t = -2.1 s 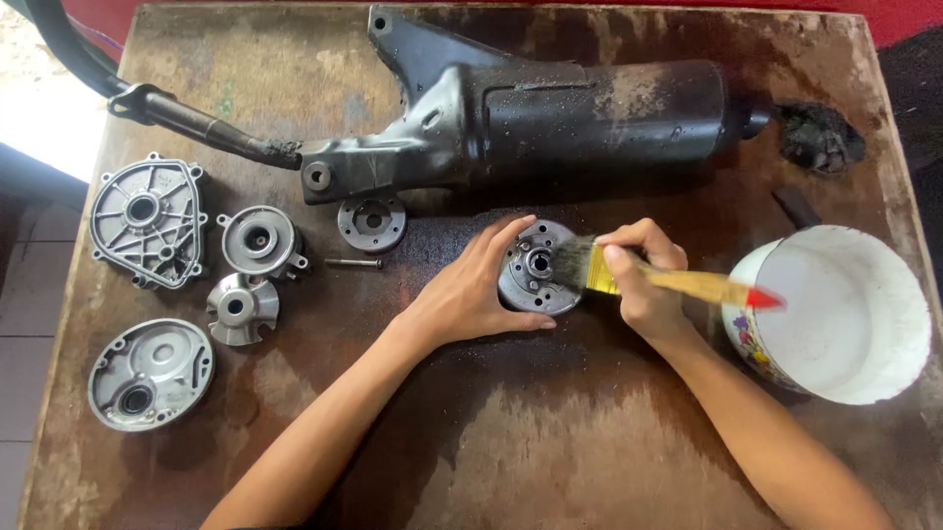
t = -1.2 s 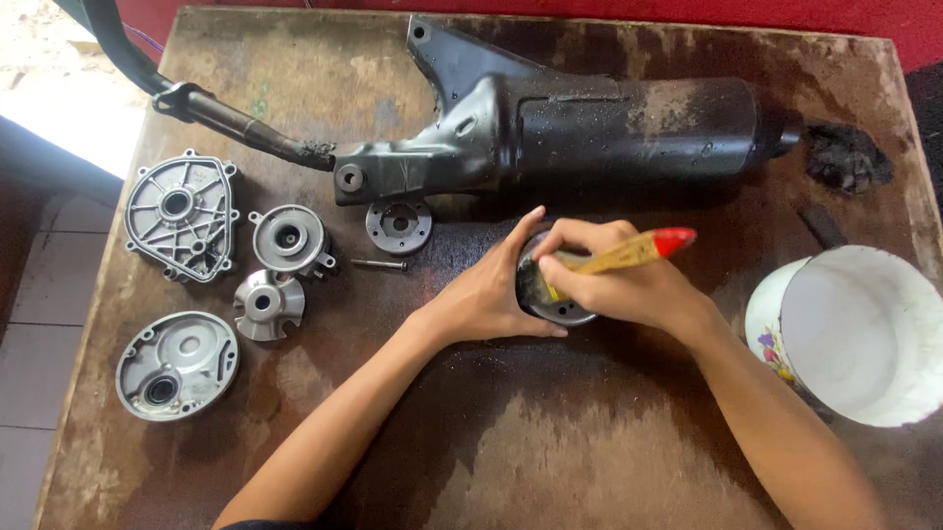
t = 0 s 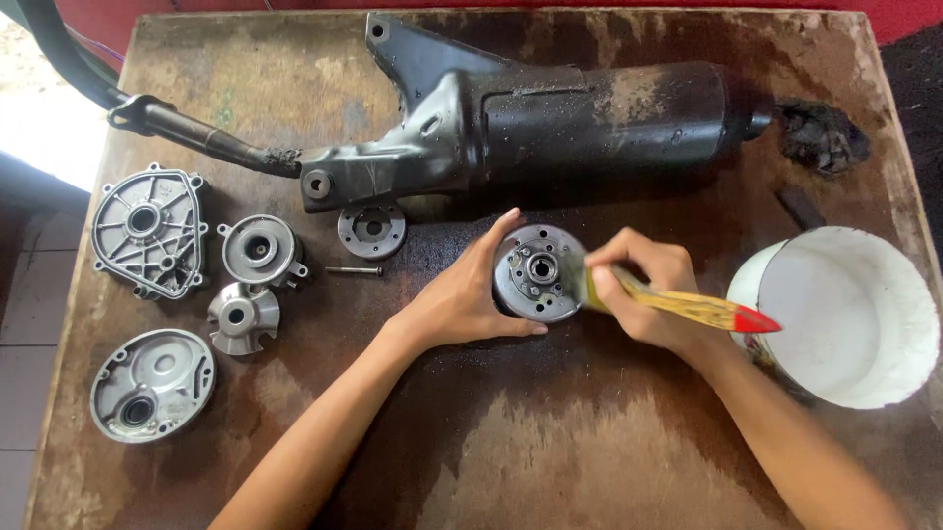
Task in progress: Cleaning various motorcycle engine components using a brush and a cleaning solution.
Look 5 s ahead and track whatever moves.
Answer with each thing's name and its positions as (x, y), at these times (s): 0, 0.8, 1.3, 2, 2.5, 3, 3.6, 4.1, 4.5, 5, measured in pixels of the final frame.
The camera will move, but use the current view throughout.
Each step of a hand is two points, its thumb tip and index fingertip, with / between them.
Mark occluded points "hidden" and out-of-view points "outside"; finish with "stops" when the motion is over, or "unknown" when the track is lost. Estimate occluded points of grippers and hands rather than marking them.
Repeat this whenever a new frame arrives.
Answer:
yellow paintbrush with red-tipped handle: (656, 300) (666, 311) (664, 296) (662, 311) (661, 303) (659, 301) (664, 301) (659, 306) (666, 285) (665, 281)
left hand: (537, 337)/(510, 206) (539, 336)/(512, 206) (537, 335)/(509, 206) (536, 336)/(510, 208) (538, 335)/(514, 209) (539, 335)/(516, 208) (540, 337)/(528, 218) (538, 332)/(531, 225) (538, 333)/(530, 245) (536, 333)/(529, 267)
right hand: (602, 269)/(596, 264) (619, 290)/(614, 291) (621, 279)/(615, 279) (610, 285)/(606, 285) (613, 270)/(610, 268) (613, 269)/(609, 264) (621, 283)/(609, 282) (612, 287)/(603, 284) (630, 256)/(619, 255) (630, 252)/(615, 252)

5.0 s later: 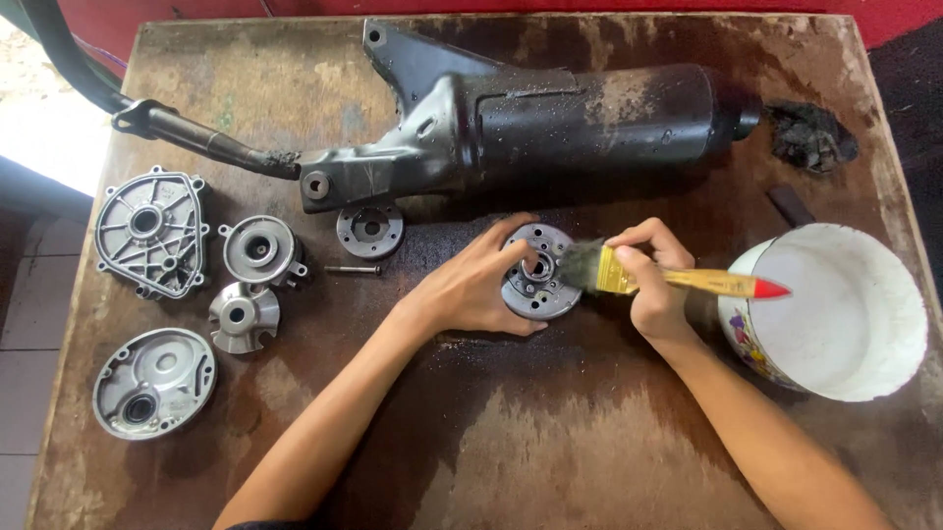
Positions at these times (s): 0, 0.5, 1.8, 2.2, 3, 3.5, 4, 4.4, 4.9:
yellow paintbrush with red-tipped handle: (663, 277) (648, 283) (665, 286) (651, 305) (656, 311) (663, 290) (660, 287) (660, 301) (657, 303)
left hand: (535, 330)/(528, 264) (556, 322)/(519, 250) (551, 327)/(529, 237) (553, 321)/(523, 233) (545, 332)/(528, 231) stops
right hand: (628, 249)/(613, 249) (607, 254)/(600, 254) (623, 260)/(614, 262) (610, 272)/(610, 270) (611, 285)/(609, 283) (626, 260)/(619, 264) (623, 255)/(618, 250) (614, 279)/(608, 280) (611, 287)/(606, 287)

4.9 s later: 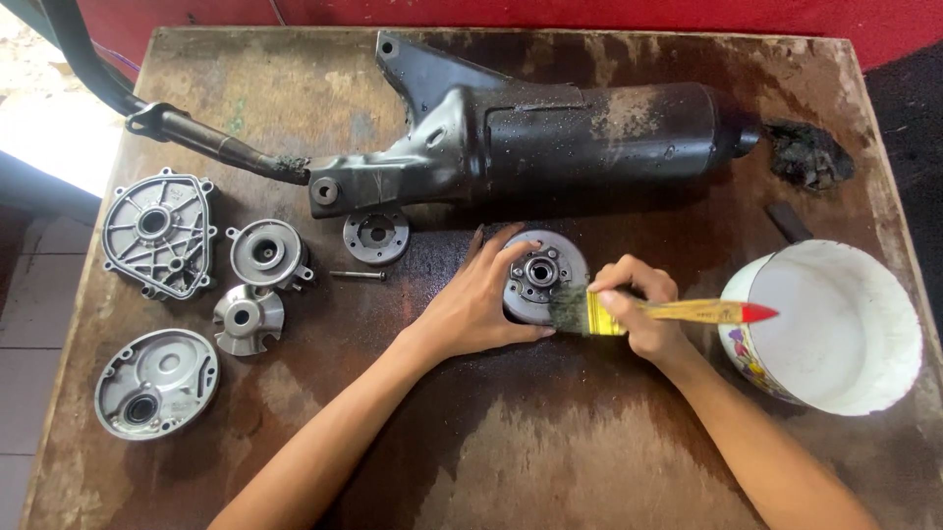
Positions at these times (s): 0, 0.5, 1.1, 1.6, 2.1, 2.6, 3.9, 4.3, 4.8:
yellow paintbrush with red-tipped handle: (653, 311) (653, 317) (654, 305) (654, 316) (651, 309) (659, 286) (654, 299) (648, 305) (647, 300)
right hand: (608, 293)/(603, 294) (606, 299)/(603, 298) (610, 284)/(606, 283) (608, 297)/(606, 296) (605, 284)/(602, 284) (623, 256)/(616, 253) (613, 272)/(605, 273) (609, 275)/(606, 273) (611, 268)/(605, 265)

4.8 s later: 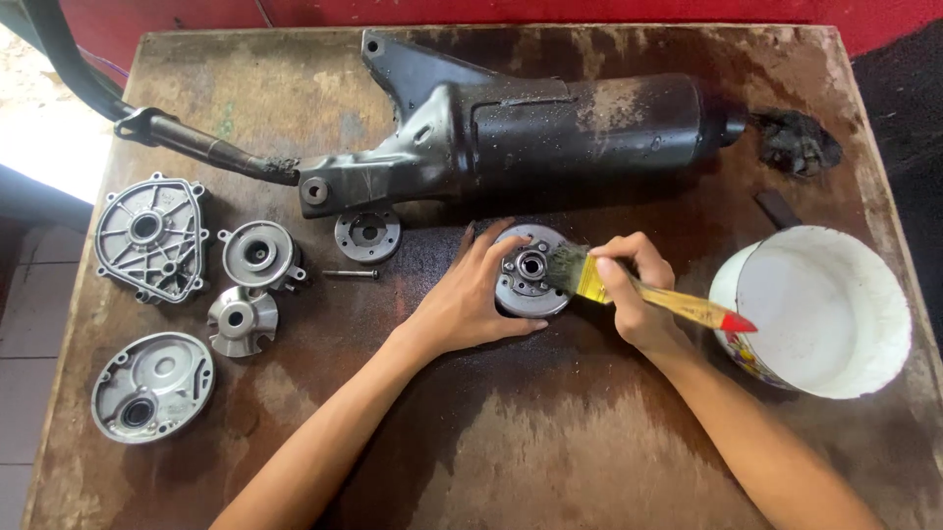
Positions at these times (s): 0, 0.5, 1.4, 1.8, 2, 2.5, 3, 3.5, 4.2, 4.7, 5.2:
yellow paintbrush with red-tipped handle: (641, 293) (641, 310) (643, 307) (641, 295) (641, 307) (634, 323) (638, 303) (646, 316) (880, 277) (646, 299) (574, 264)
round metal flywheel rotor: (530, 271) (533, 270) (533, 270) (530, 271) (530, 272) (530, 274) (528, 273) (527, 275) (550, 276) (541, 266) (535, 272)
left hand: (539, 330)/(520, 231) (539, 331)/(522, 231) (538, 330)/(521, 232) (538, 332)/(519, 234) (537, 333)/(520, 235) (538, 336)/(519, 235) (533, 335)/(518, 236) (530, 332)/(516, 242) (553, 333)/(537, 238) (549, 327)/(519, 219) (544, 328)/(507, 207)
right hand: (605, 262)/(599, 258) (596, 289)/(592, 286) (597, 286)/(593, 284) (601, 264)/(599, 263) (596, 284)/(591, 287) (585, 298)/(584, 295) (595, 271)/(592, 268) (589, 290)/(588, 281) (824, 275)/(826, 270) (578, 290)/(571, 266) (528, 273)/(521, 261)

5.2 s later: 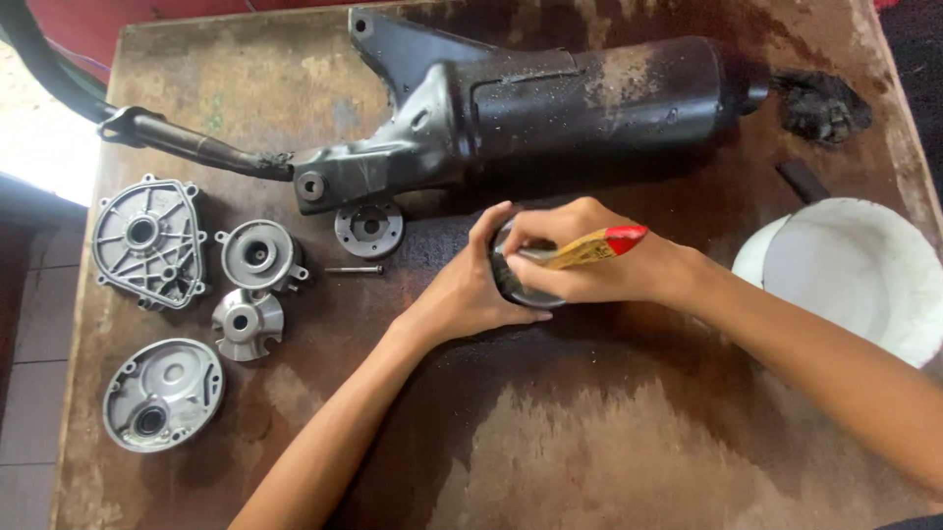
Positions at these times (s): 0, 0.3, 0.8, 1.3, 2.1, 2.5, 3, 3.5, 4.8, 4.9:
yellow paintbrush with red-tipped handle: (567, 256) (565, 250) (571, 252) (590, 281) (640, 282) (638, 274) (627, 279) (615, 298) (608, 298) (604, 302)
left hand: (540, 321)/(500, 199) (539, 326)/(511, 203) (537, 324)/(510, 203) (539, 324)/(514, 207) (540, 324)/(516, 210) stops
right hand: (521, 267)/(513, 255) (527, 269)/(519, 260) (522, 259)/(515, 247) (539, 285)/(538, 279) (581, 270)/(581, 271) (582, 258)/(589, 253) (571, 272)/(571, 266) (565, 275)/(567, 260) (559, 268)/(559, 266) (560, 267)/(562, 265)

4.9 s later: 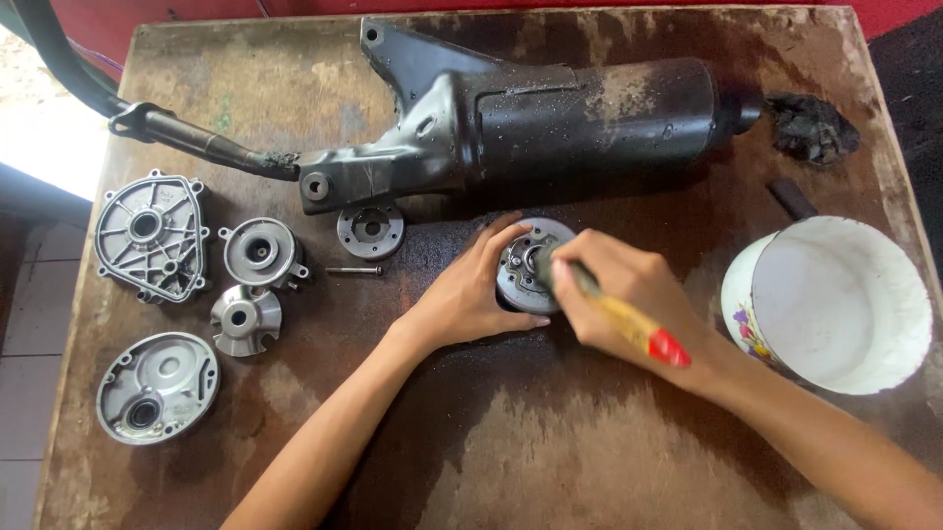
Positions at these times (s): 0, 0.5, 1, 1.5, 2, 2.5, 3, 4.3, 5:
yellow paintbrush with red-tipped handle: (607, 306) (620, 285) (620, 306) (615, 310) (584, 299) (572, 282) (580, 273) (659, 272) (657, 278)
right hand: (564, 271)/(565, 269) (573, 248)/(578, 240) (567, 276)/(570, 267) (559, 283)/(562, 271) (528, 279)/(531, 265) (526, 244)/(532, 239) (534, 240)/(540, 233) (618, 247)/(615, 249) (615, 264)/(610, 266)

